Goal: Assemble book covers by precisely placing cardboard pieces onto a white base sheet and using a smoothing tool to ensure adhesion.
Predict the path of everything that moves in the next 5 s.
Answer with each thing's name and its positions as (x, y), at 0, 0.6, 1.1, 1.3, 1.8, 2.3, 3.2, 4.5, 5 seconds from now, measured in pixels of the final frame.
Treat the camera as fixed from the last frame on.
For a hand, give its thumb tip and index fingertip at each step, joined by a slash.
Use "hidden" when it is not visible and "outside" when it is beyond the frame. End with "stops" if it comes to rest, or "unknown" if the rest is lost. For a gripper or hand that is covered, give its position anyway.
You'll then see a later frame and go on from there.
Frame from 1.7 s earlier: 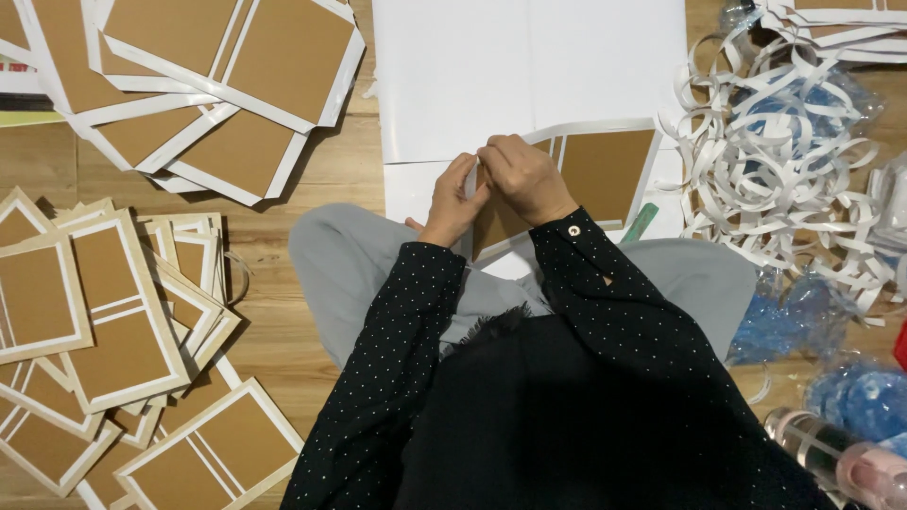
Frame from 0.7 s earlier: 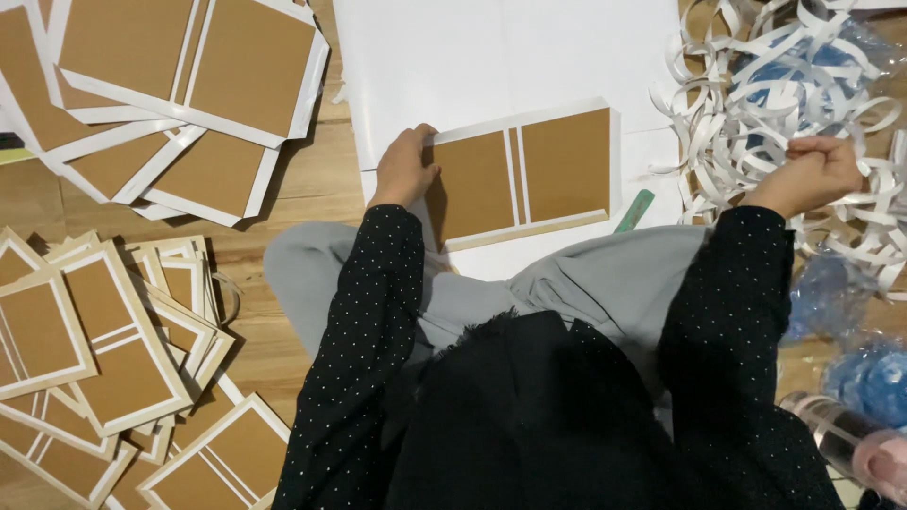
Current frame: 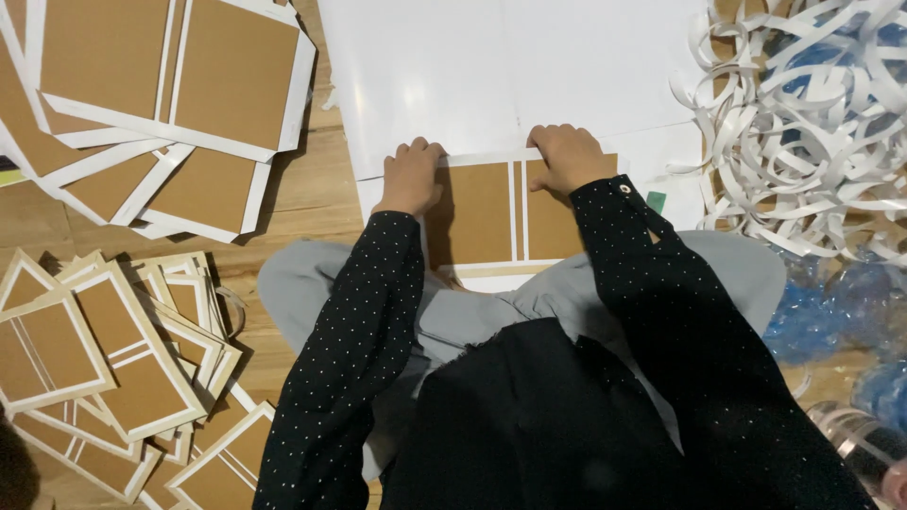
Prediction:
left hand: (443, 187)/(445, 157) (482, 182)/(494, 144) (479, 187)/(502, 157) (481, 191)/(506, 157) (488, 196)/(510, 157) (481, 181)/(480, 148) (463, 200)/(414, 175) (477, 205)/(488, 153) (504, 194)/(516, 150)
right hand: (532, 189)/(534, 148) (531, 181)/(530, 146) (529, 178)/(527, 158) (528, 175)/(526, 159) (532, 183)/(522, 158) (530, 180)/(522, 149) (541, 195)/(567, 158) (552, 192)/(562, 151) (525, 192)/(519, 150)

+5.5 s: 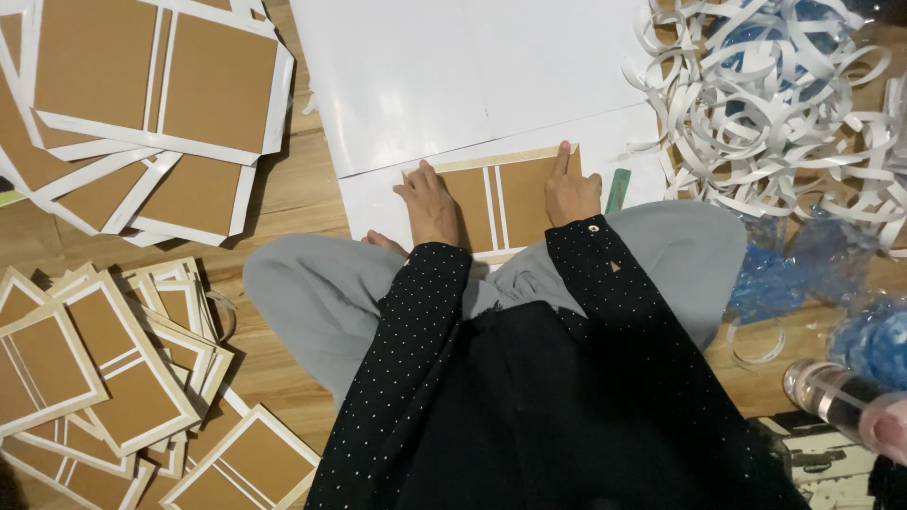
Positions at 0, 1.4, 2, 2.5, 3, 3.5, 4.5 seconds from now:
brown cardboard book cover with cream edges: (495, 207) (502, 222) (470, 122) (482, 135) (490, 135) (500, 137) (499, 136)
short white tape backing strip: hidden hidden (526, 210) (533, 216) (541, 217) (547, 217) hidden
left hand: (432, 205)/(425, 170) (457, 193)/(453, 175) (472, 177)/(448, 164) (495, 220)/(488, 214) (498, 218)/(494, 217) (501, 221)/(494, 217) (497, 225)/(474, 178)
right hand: (564, 189)/(565, 150) (596, 189)/(588, 165) (568, 185)/(552, 200) (515, 230)/(520, 228) (502, 243)/(509, 238) (507, 242)/(511, 237) (531, 213)/(527, 215)

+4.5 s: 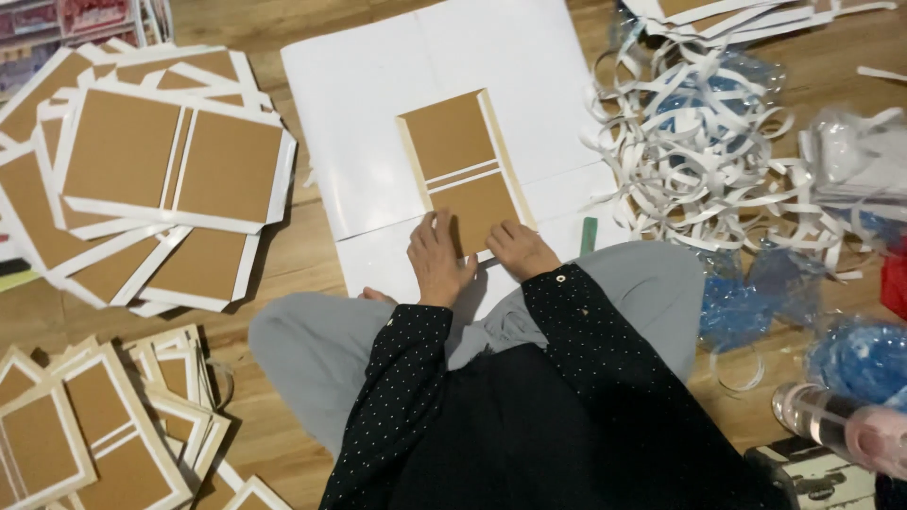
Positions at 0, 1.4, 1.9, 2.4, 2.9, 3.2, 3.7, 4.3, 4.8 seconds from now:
left hand: (467, 254)/(443, 212) (466, 257)/(472, 234) (478, 260)/(468, 228) (465, 249)/(471, 223) (463, 244)/(471, 224) (463, 246)/(469, 223) (448, 259)/(446, 224) (443, 279)/(434, 238) (444, 268)/(430, 238)
right hand: (498, 243)/(494, 244) (488, 236)/(488, 239) (549, 75)/outside (491, 252)/(485, 223) (494, 250)/(483, 221) (495, 249)/(484, 221) (507, 258)/(509, 211) (523, 250)/(520, 222) (460, 313)/(461, 264)

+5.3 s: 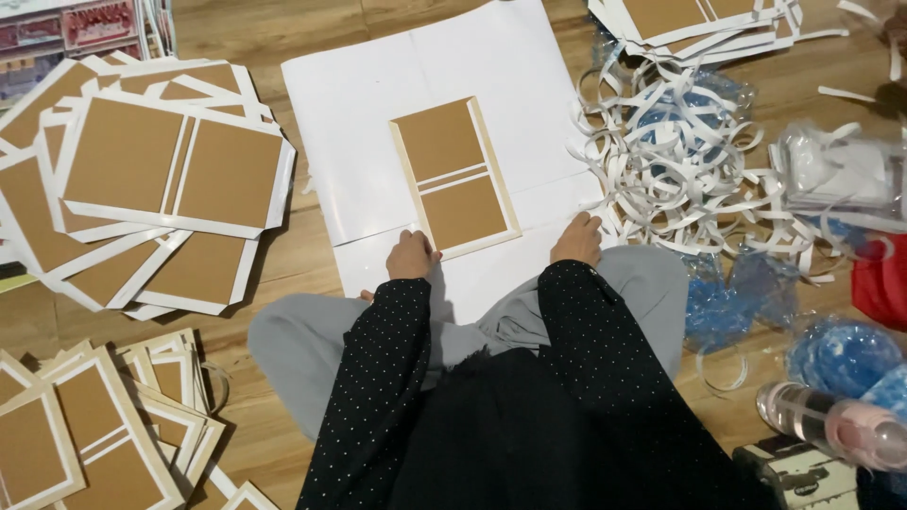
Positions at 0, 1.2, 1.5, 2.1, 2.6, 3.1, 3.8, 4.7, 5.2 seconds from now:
brown cardboard book cover with cream edges: (453, 178) (453, 172) (451, 170) (475, 197) (430, 233) (455, 173) (442, 178) (452, 175) (462, 180)
left hand: (437, 255)/(426, 252) (433, 252)/(420, 234) (433, 237)/(409, 219) (424, 231)/(423, 208) (373, 211)/(385, 192) (449, 242)/(435, 247) (447, 244)/(427, 235) (444, 246)/(433, 239) (451, 249)/(440, 243)
right hand: (560, 242)/(579, 226) (518, 229)/(516, 217) (513, 239)/(510, 224) (524, 206)/(560, 186) (517, 228)/(523, 227) (510, 225)/(519, 217) (455, 267)/(463, 267) (457, 258)/(464, 257) (452, 271)/(458, 268)

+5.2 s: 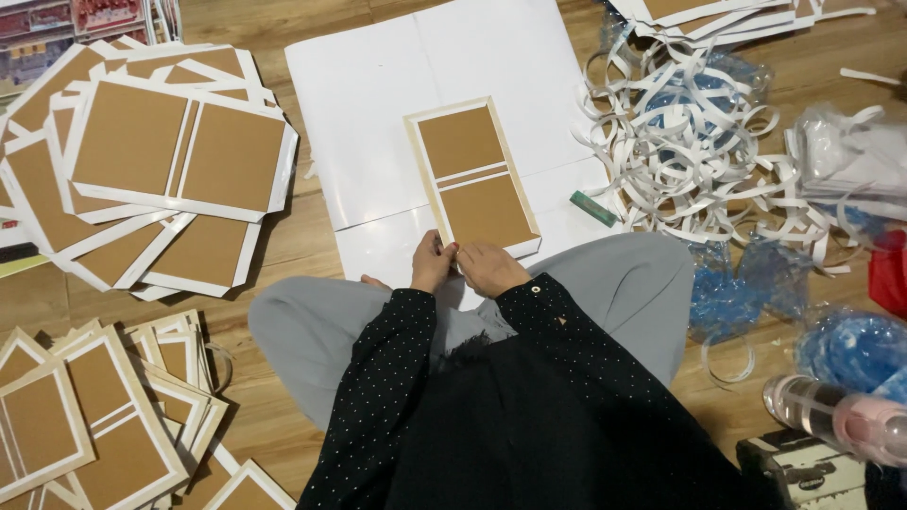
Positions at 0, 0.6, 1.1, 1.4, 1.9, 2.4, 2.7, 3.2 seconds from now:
brown cardboard book cover with cream edges: (472, 176) (465, 165) (449, 165) (436, 162) (446, 167) (448, 164) (450, 168) (451, 181)
short white tape backing strip: (507, 252) (479, 244) (518, 227) hidden hidden hidden hidden hidden
left hand: (460, 244)/(449, 239) (443, 233)/(437, 228) (423, 233)/(421, 229) (422, 233)/(419, 229) (438, 243)/(417, 213) (456, 232)/(457, 231) (461, 243)/(455, 234) (478, 258)/(460, 233)
right hand: (460, 266)/(467, 263) (477, 245)/(478, 239) (532, 219)/(529, 222) (619, 198)/(664, 186) (487, 228)/(487, 231) (488, 234)/(487, 236) (485, 235)/(490, 235) (487, 252)/(489, 235)

